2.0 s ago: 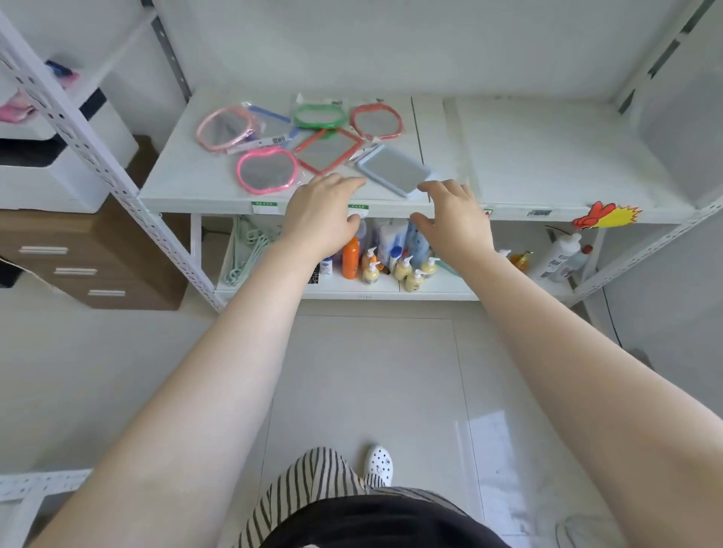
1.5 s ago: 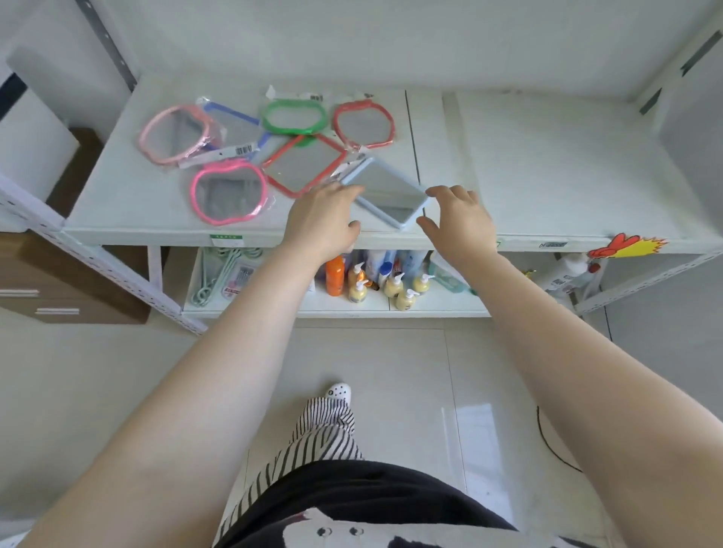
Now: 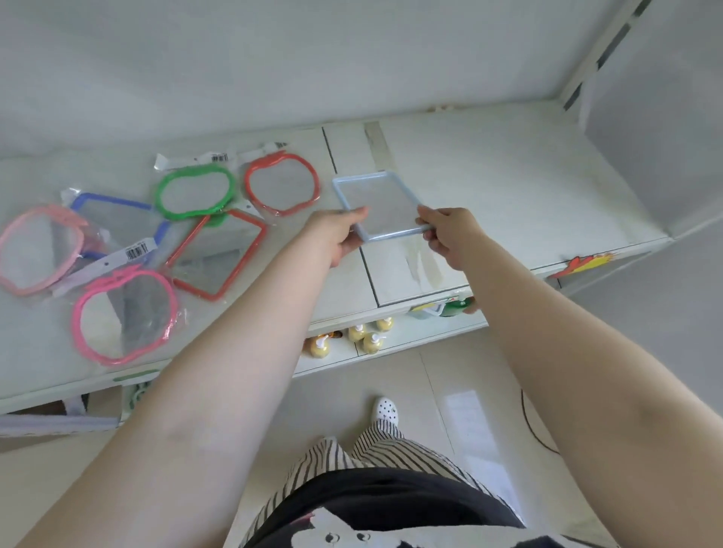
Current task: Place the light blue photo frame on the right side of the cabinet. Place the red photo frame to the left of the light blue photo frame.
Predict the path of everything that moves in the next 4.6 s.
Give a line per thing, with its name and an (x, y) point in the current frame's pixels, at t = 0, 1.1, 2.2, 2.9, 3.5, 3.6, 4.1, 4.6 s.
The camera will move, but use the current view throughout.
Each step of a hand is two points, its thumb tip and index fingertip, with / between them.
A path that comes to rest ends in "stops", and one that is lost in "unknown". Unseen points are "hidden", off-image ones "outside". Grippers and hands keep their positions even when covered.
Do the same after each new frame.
light blue rectangular photo frame: (381, 206) (622, 193) (591, 123) (548, 146) (554, 145) stops
left hand: (369, 215)/(361, 215) (633, 225)/(604, 215) (615, 143)/(588, 133) (566, 165)/(548, 156) (577, 152)/(557, 149) (588, 150)/(567, 146) (552, 222)/(529, 204) (422, 358)/(392, 326)
right hand: (419, 210)/(418, 223) (675, 216)/(675, 218) (640, 134)/(654, 130) (590, 161)/(590, 159) (605, 147)/(602, 152) (608, 148)/(603, 152) (591, 195)/(581, 181) (459, 310)/(441, 288)

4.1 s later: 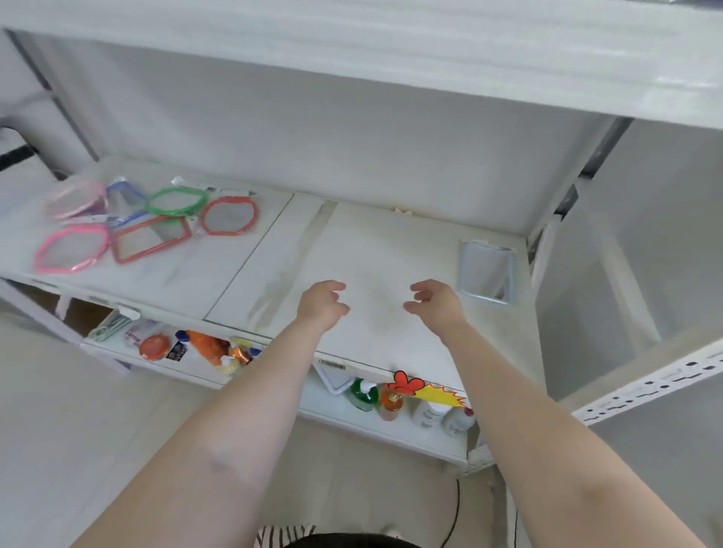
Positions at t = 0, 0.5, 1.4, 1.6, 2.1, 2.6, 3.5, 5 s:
red rectangular photo frame: (150, 238) (150, 238) (150, 238) (150, 238) (150, 238) (154, 240) (152, 237) (187, 450)
left hand: (346, 309)/(344, 288) (129, 342)/(137, 311) (10, 268)/(24, 243) (34, 248)/(50, 227) (86, 217)/(103, 204) (115, 229)/(123, 228) (108, 245)/(101, 237) (108, 464)/(125, 447)
right hand: (406, 305)/(412, 292) (190, 327)/(195, 305) (81, 263)/(86, 246) (92, 246)/(98, 232) (115, 235)/(133, 225) (125, 243)/(158, 249) (131, 243)/(143, 245) (129, 531)/(144, 533)

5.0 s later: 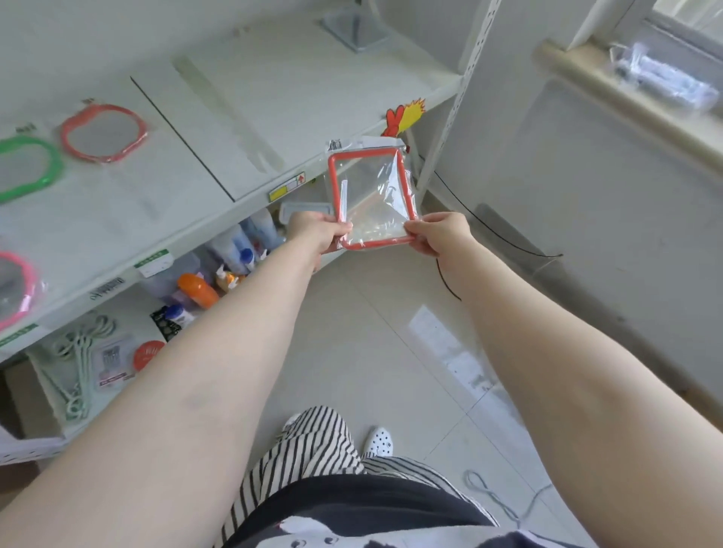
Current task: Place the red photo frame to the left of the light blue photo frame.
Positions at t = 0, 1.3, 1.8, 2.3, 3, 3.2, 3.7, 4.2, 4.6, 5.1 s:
red rectangular photo frame: (373, 197) (407, 69) (359, 39) (326, 62) (314, 50) (317, 46) (318, 49) stops
left hand: (354, 231)/(346, 224) (406, 87)/(403, 82) (360, 53)/(357, 48) (321, 63)/(318, 69) (325, 63)/(302, 51) (325, 57)/(302, 45) (332, 64)/(313, 46) (328, 66)/(309, 47) (331, 47)/(315, 33) (332, 55)/(315, 42)
right hand: (406, 230)/(409, 229) (444, 77)/(447, 77) (394, 44)/(400, 40) (354, 51)/(356, 56) (349, 48)/(349, 46) (349, 42)/(350, 43) (348, 43)/(354, 32) (350, 44)/(353, 39) (354, 40)/(358, 33) (356, 42)/(357, 38)

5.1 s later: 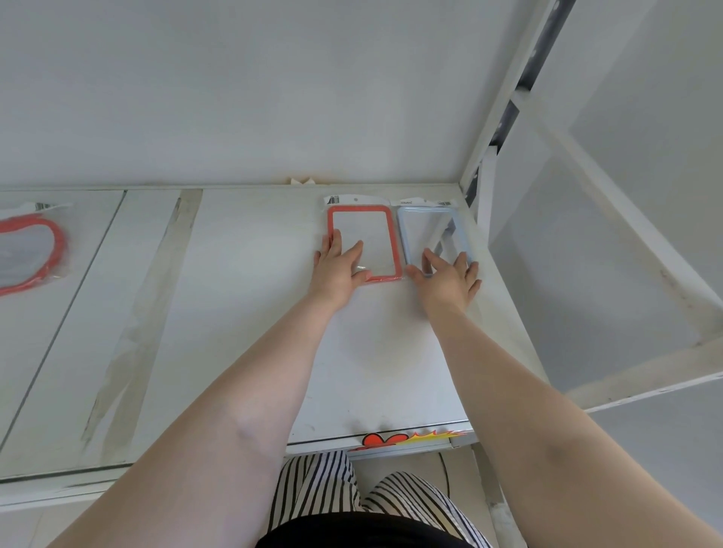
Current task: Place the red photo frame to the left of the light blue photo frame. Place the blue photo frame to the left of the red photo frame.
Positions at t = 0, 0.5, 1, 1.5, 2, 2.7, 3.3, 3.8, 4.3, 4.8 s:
left hand: (365, 269)/(357, 240) (368, 263)/(360, 233) (298, 304)/(304, 282) (6, 489)/(26, 441) outside outside outside outside outside outside
right hand: (410, 266)/(423, 256) (414, 261)/(431, 244) (360, 297)/(359, 281) (113, 442)/(108, 408) outside outside outside outside outside outside

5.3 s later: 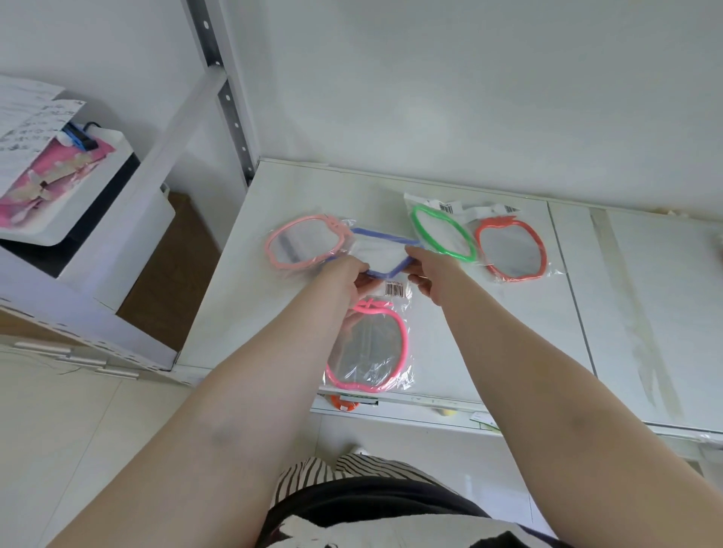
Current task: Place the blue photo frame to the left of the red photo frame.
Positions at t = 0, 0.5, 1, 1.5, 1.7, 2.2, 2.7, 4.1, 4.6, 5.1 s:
blue rectangular photo frame: (376, 252) (373, 270) (420, 289) (490, 373) (569, 417) outside outside outside outside (711, 277)
left hand: (364, 271)/(368, 272) (357, 287)/(355, 292) (390, 312)/(386, 313) (444, 394)/(444, 402) (522, 439)/(525, 448) outside outside outside outside/(698, 273) (699, 302)/(675, 282)
right hand: (404, 251)/(409, 262) (403, 274)/(415, 273) (458, 309)/(465, 317) (530, 433)/(538, 440) (617, 486)/(625, 495) outside outside outside outside outside

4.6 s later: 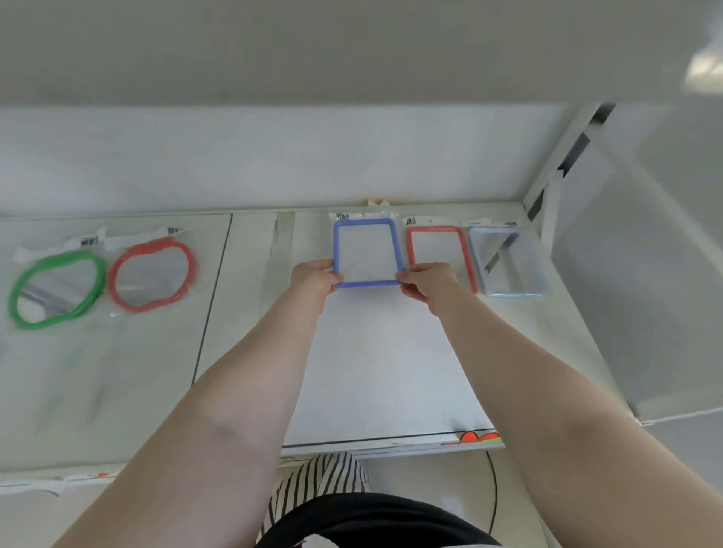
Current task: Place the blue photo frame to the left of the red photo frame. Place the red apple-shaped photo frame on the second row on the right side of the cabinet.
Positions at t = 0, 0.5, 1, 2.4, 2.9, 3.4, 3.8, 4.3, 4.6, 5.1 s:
left hand: (342, 280)/(333, 264) (346, 293)/(337, 276) (371, 289)/(361, 257) (381, 283)/(377, 262) (307, 369)/(306, 338) (164, 500)/(165, 452) outside outside outside outside
right hand: (393, 277)/(402, 271) (405, 296)/(410, 286) (430, 281)/(445, 263) (461, 281)/(480, 266) (377, 361)/(373, 334) (233, 469)/(223, 429) outside outside outside outside

